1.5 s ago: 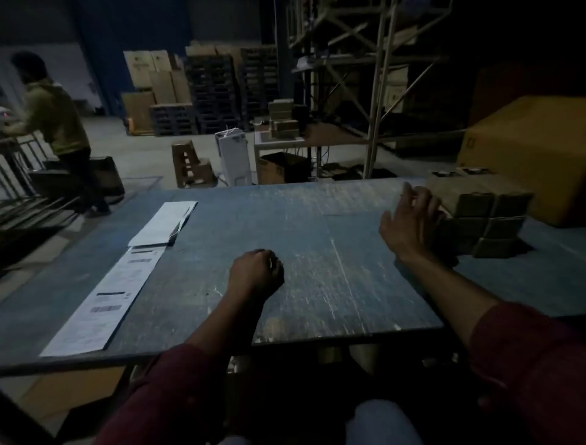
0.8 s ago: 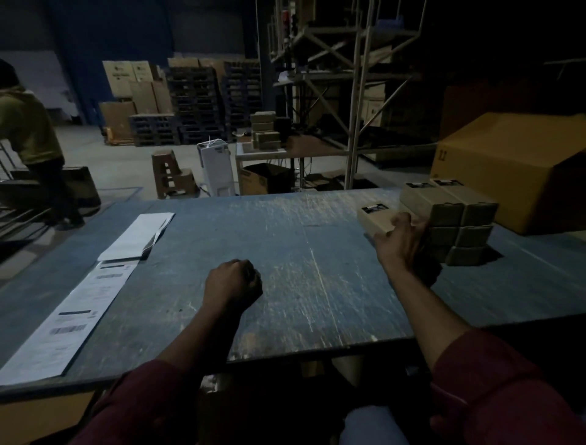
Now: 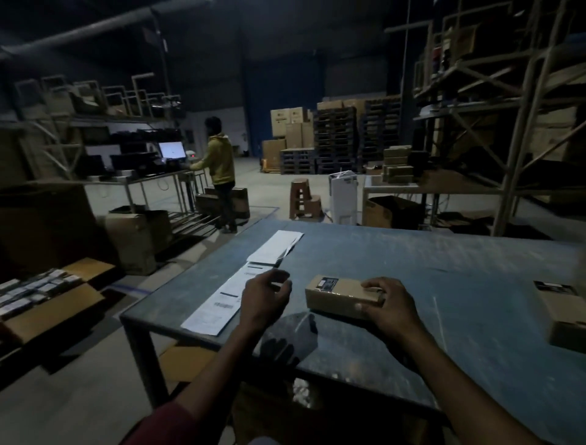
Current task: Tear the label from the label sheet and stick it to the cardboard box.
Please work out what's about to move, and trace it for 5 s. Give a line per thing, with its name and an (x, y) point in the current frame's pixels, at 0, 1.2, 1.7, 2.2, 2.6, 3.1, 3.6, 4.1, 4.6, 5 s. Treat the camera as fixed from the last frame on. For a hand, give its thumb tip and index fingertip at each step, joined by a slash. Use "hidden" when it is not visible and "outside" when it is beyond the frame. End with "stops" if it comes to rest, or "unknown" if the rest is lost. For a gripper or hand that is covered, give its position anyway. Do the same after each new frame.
white barcode shipping label: (215, 311) (259, 309) (266, 306) (258, 304) (259, 306) (255, 314) (263, 323) (271, 320) (270, 325) (239, 290)
long white folded label sheet: (249, 273) (267, 279) stops
left hand: (292, 283)/(290, 279) (248, 303)/(251, 296) (265, 283)/(264, 270) (260, 278)/(263, 271) (264, 278)/(266, 275) (267, 281)/(270, 268) (271, 291)/(270, 284) (265, 282)/(267, 281) (264, 288)/(266, 286) (219, 270)/(219, 265)
right hand: (359, 311)/(362, 289) (275, 281)/(285, 271) (275, 284)/(275, 266) (294, 289)/(273, 278) (282, 280)/(272, 280) (282, 283)/(273, 284) (290, 289)/(271, 286) (285, 292)/(271, 291) (287, 296)/(273, 295) (289, 300)/(273, 298)

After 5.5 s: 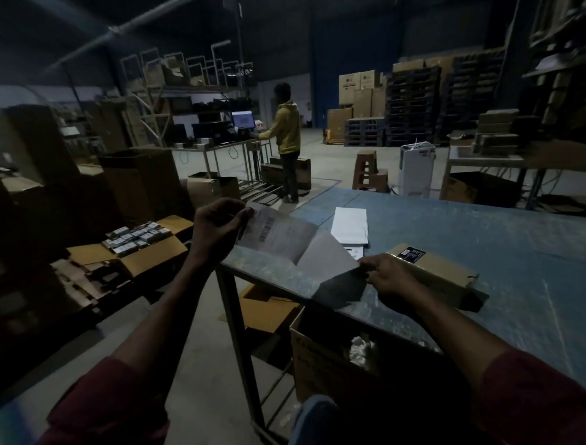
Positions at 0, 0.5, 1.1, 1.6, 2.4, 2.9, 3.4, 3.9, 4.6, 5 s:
small cardboard box with black sticker: (432, 273) (432, 273) (434, 272) (436, 272) (434, 280) (438, 285) (441, 289) (445, 292) (447, 276) (450, 260)
white barcode shipping label: (277, 234) (274, 241) (429, 274) (510, 259) (471, 283) (463, 285) (463, 285) (463, 285) (459, 280) (465, 269)
left hand: (249, 213)/(250, 210) (248, 213)/(248, 213) (421, 226)/(419, 225) (413, 271)/(424, 233) (437, 301)/(419, 253) (430, 300)/(432, 255) (433, 299)/(438, 271) (430, 299)/(437, 272) (428, 289)/(421, 231) (430, 284)/(421, 216)
right hand: (375, 279)/(354, 274) (380, 277)/(358, 263) (441, 254)/(436, 259) (520, 254)/(520, 255) (481, 277)/(488, 275) (470, 279)/(483, 276) (473, 281)/(480, 281) (473, 278)/(483, 283) (490, 240)/(471, 265) (484, 255)/(477, 250)

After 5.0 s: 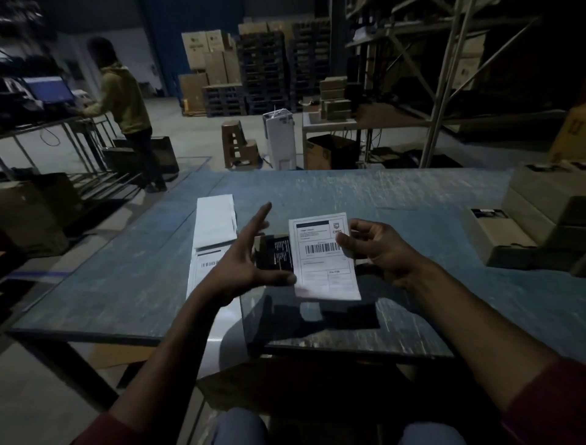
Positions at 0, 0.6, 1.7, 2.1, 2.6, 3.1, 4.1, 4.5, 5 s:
small cardboard box with black sticker: (309, 252) (312, 249) (309, 256) (316, 236) (326, 251) (325, 256) (333, 262) (336, 263) (318, 244)
white barcode shipping label: (324, 256) (319, 254) (321, 266) (332, 247) (338, 252) (335, 255) (341, 261) (343, 261) (329, 240)
left hand: (295, 284)/(275, 207) (308, 222)/(274, 208) (283, 233)/(271, 213) (300, 267)/(285, 195) (299, 261)/(318, 233) (302, 268)/(316, 232) (310, 291)/(333, 237) (310, 288)/(343, 272) (307, 272)/(291, 215)
right hand: (337, 238)/(332, 231) (327, 220)/(328, 230) (326, 226)/(317, 222) (334, 208)/(330, 228) (335, 223)/(330, 244) (339, 246)/(333, 244) (338, 247)/(336, 253) (362, 290)/(342, 251) (345, 271)/(336, 221)

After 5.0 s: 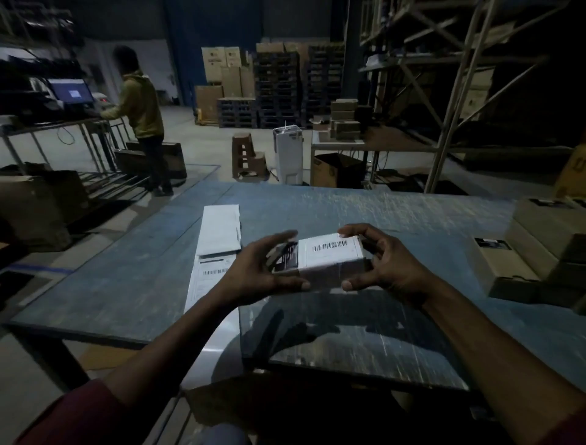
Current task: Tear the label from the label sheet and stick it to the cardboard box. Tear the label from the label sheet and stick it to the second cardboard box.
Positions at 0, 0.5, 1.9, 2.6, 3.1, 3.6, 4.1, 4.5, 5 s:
small cardboard box with black sticker: (320, 261) (293, 241) (277, 211) stops
small cardboard box with black sticker: (502, 267) (502, 267) (502, 267) (507, 254) (498, 257) (342, 254) (305, 274) (296, 274) (296, 274)
white barcode shipping label: (331, 257) (304, 240) (282, 211) stops
white barcode shipping label: (212, 278) (212, 278) (212, 278) (212, 278) (212, 278) (212, 278) (212, 278) (212, 278) (203, 310)
long white folded label sheet: (213, 279) (213, 279) (213, 279) (213, 279) (213, 279) (213, 279) (213, 279) (213, 279) (207, 298)
left hand: (308, 287)/(296, 230) (272, 259)/(258, 206) (223, 243)/(215, 230) (399, 294)/(378, 295) (399, 293)/(384, 289) (320, 258)/(314, 243) (219, 274)/(219, 268) (218, 290)/(203, 269) (191, 286)/(189, 279)
right hand: (346, 290)/(340, 239) (313, 264)/(307, 214) (299, 231)/(312, 198) (480, 275)/(513, 272) (487, 272)/(509, 259) (356, 276)/(368, 240) (328, 296)/(326, 267) (240, 273)/(235, 259) (222, 283)/(217, 274)

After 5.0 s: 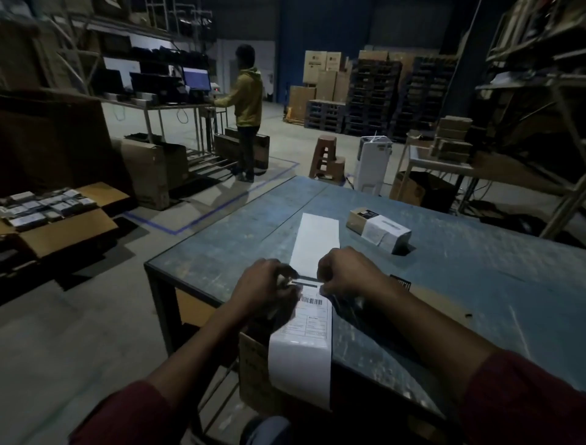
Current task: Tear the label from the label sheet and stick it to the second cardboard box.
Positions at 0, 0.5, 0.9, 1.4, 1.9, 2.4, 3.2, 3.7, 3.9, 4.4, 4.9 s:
white barcode shipping label: (306, 312) (305, 309) (305, 309) (298, 322) (300, 313) (298, 317) (298, 304) (322, 257) (317, 261) (315, 270) (332, 219)
long white folded label sheet: (307, 300) (310, 297) (304, 302) (300, 310) (302, 306) (300, 307) (296, 310) (303, 293) (300, 297) (298, 305) (303, 307)
left hand: (303, 287)/(297, 278) (284, 291)/(280, 280) (271, 341)/(268, 344) (277, 346)/(282, 339) (282, 340)/(282, 329) (279, 345)/(275, 333) (269, 341)/(268, 332) (271, 330)/(254, 313) (295, 261)/(268, 243) (310, 317)/(299, 279) (312, 317)/(292, 258)
right hand: (326, 291)/(322, 280) (300, 343)/(299, 312) (293, 355)/(287, 312) (277, 355)/(279, 329) (280, 337)/(282, 328) (290, 326)/(284, 325) (305, 285)/(302, 262) (333, 223)/(335, 198) (320, 229)/(321, 196) (316, 239)/(313, 196) (345, 189)/(351, 137)

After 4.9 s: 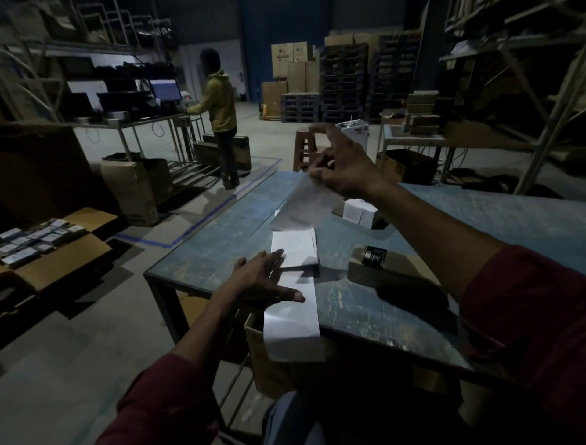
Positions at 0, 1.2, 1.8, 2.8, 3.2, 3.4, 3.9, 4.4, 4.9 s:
small cardboard box with black sticker: (394, 273) (394, 273) (396, 271) (412, 271) stops
white barcode shipping label: (307, 204) (402, 238) (440, 240) (424, 268) (422, 270) stops
long white folded label sheet: (293, 286) (292, 273) stops
left hand: (302, 293)/(279, 246) (379, 233)/(378, 240) (396, 247)/(388, 215) (381, 280)/(386, 245) (379, 280)/(385, 242) (380, 282)/(391, 236) (386, 275)/(400, 241) (387, 275)/(398, 242) (390, 272)/(400, 247)
right hand: (313, 175)/(310, 127) (434, 221)/(440, 224) (464, 239)/(472, 228) (445, 266)/(463, 248) (444, 269)/(461, 250) (442, 268)/(461, 252) (439, 268)/(461, 253) stops

